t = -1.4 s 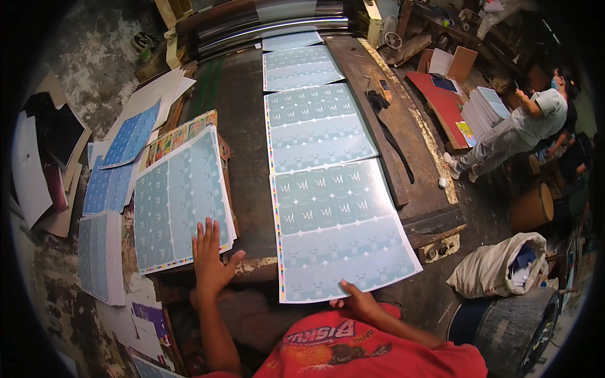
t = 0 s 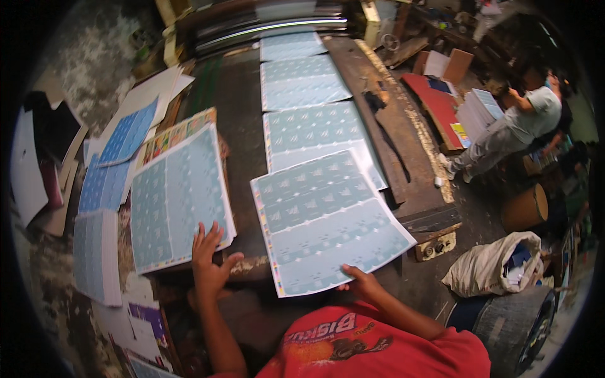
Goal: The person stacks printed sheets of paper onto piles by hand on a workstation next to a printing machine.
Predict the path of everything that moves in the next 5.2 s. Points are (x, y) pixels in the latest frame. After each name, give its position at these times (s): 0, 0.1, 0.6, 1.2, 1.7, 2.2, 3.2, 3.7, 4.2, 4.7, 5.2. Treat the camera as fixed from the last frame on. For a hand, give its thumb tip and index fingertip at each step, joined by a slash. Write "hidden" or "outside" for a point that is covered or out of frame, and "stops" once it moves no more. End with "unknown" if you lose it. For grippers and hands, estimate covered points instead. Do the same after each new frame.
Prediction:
light blue printed sheet: (326, 223) (331, 234) (318, 226) (314, 194) (325, 87) stops
light blue printed sheet: (178, 203) (178, 203) (170, 204) (164, 205) (308, 208) (316, 218) (330, 193) (304, 122) stops
light blue printed sheet: hidden hidden hidden hidden (167, 210) (170, 205) (175, 202) (186, 191) (323, 208) (332, 230) (326, 199)
left hand: (241, 257)/(223, 233) (230, 253)/(215, 234) (207, 235)/(198, 221) (179, 237)/(189, 229) (275, 274)/(267, 259) (203, 223)/(194, 224) (207, 240)/(206, 239) (188, 241)/(195, 235) (226, 248)/(204, 233) (204, 230)/(194, 220) (214, 232)/(212, 229)
right hand: (343, 268)/(337, 270) (347, 286)/(340, 291) (356, 274)/(343, 278) (362, 253)/(367, 242) (349, 249)/(343, 241) (356, 263)/(352, 262) (350, 236)/(335, 243) (335, 221)/(331, 217) (331, 249)/(325, 255) (355, 280)/(345, 286) (359, 240)/(343, 250)

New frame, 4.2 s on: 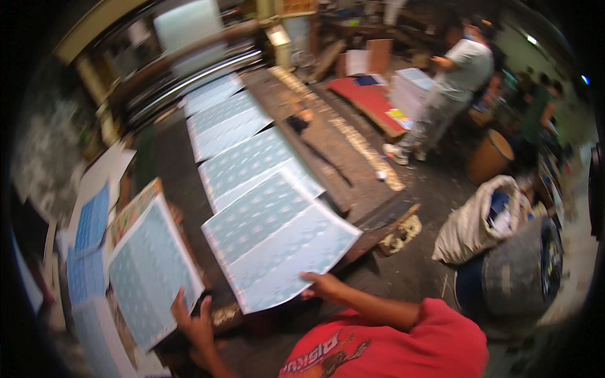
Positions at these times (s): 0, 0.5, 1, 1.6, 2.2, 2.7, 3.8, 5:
light blue printed sheet: (279, 241) (274, 259) (267, 239) (227, 94) stops
bunch of light blue printed sheets: hidden (154, 276) (147, 280) (175, 290) (294, 267) (310, 268) (303, 262) (295, 250)
light blue printed sheet: hidden hidden hidden hidden hidden hidden (253, 194) (221, 87)
left hand: (205, 301)/(182, 292) (181, 289)/(171, 282) (189, 289)/(188, 287) (241, 323)/(240, 320) (303, 356)/(309, 346) (333, 347)/(329, 322) (277, 253)/(281, 242) (307, 314)/(313, 301)
right hand: (301, 275)/(298, 281) (334, 296)/(328, 304) (324, 258)/(314, 272) (288, 258)/(276, 260) (352, 294)/(346, 280) (340, 314)/(339, 309) (319, 281)/(319, 273) (330, 305)/(323, 293)

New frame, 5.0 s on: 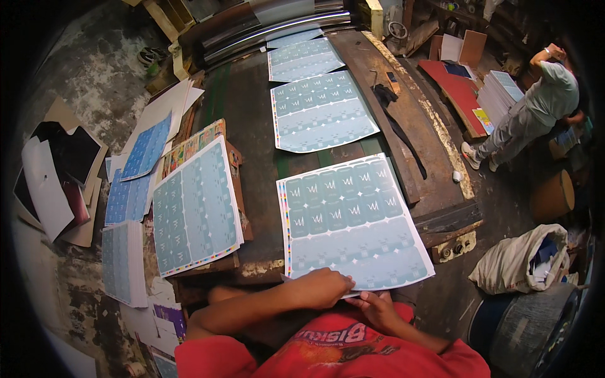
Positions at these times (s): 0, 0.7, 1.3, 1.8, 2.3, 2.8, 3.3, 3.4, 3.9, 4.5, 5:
bunch of light blue printed sheets: (350, 227) (353, 246) (357, 242) (357, 231) (357, 228) (358, 245) (355, 241) (357, 241) (353, 229) (356, 227) (352, 242)
light blue printed sheet: hidden (351, 167) (346, 139) (337, 66) stops
light blue printed sheet: hidden hidden hidden hidden (356, 208) (342, 167) (336, 139) (335, 136) (318, 43) stops
light blue printed sheet: hidden hidden hidden hidden hidden hidden hidden hidden hidden (362, 201) (337, 165)
left hand: (337, 294)/(348, 282) (328, 230)/(343, 216) (321, 191)/(327, 164) (342, 312)/(354, 285) (333, 268)/(347, 251) (328, 225)/(342, 211) (322, 188)/(331, 168) (326, 186)/(327, 161) (348, 304)/(363, 277) (335, 260)/(348, 243) (335, 220)/(345, 210)
right hand: (363, 293)/(361, 277) (361, 273)/(364, 263) (361, 290)/(363, 279) (364, 289)/(363, 280) (362, 262)/(362, 253) (364, 274)/(366, 267) (364, 287)/(365, 278) (365, 288)/(366, 279) (367, 288)/(366, 276) (362, 256)/(359, 252) (359, 269)/(360, 262)

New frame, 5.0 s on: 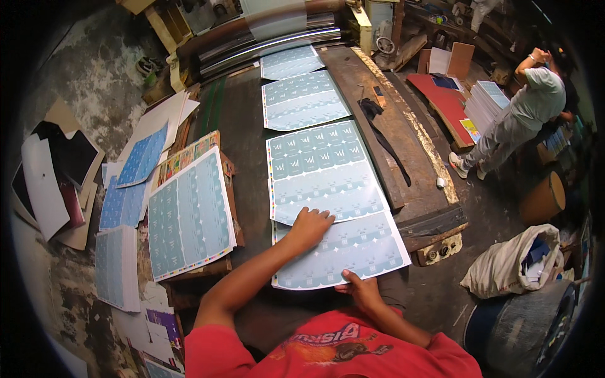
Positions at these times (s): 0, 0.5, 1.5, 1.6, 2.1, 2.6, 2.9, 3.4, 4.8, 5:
bunch of light blue printed sheets: (338, 248) (336, 241) (345, 237) (343, 237) (344, 247) (349, 251) (347, 239) (346, 238) (345, 244) (345, 235)
light blue printed sheet: (321, 172) (325, 148) (356, 68) stops
light blue printed sheet: hidden hidden (381, 200) (352, 197) (350, 158) (345, 142) (355, 82) stops
light blue printed sheet: hidden hidden hidden hidden hidden hidden hidden (387, 206) (329, 106) (329, 106)
left hand: (322, 227)/(331, 218) (314, 193)/(324, 180) (326, 260)/(343, 245) (327, 256)/(343, 240) (320, 215)/(334, 205) (320, 196)/(317, 166) (331, 319)/(344, 282) (330, 270)/(339, 261) (345, 258)/(348, 220) (333, 311)/(348, 278)
right hand: (346, 273)/(348, 266) (346, 284)/(345, 279) (348, 262)/(347, 258) (347, 260)/(346, 255) (346, 274)/(348, 268) (349, 297)/(349, 290) (349, 293)/(347, 283) (349, 273)/(347, 263) (350, 292)/(352, 280) (350, 289)/(347, 278)

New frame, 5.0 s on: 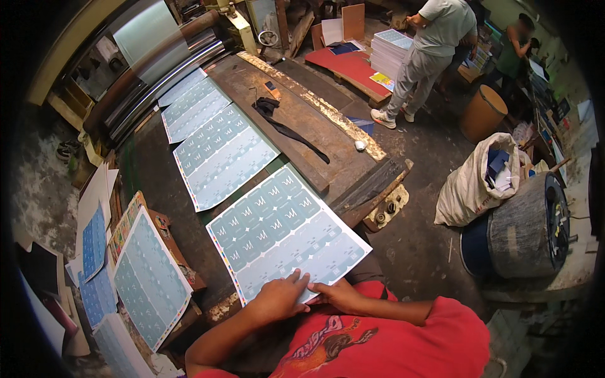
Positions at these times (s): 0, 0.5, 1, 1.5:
bunch of light blue printed sheets: (284, 238) (284, 244) (289, 253) (299, 258)
light blue printed sheet: hidden (266, 218) (241, 189) (235, 171)
left hand: (308, 312)/(306, 277) (276, 273)/(282, 255) (265, 238)/(271, 221) (259, 214)/(252, 189)
right hand: (312, 286)/(307, 276) (298, 265)/(297, 256) (304, 274)/(305, 264) (315, 292)/(314, 279)

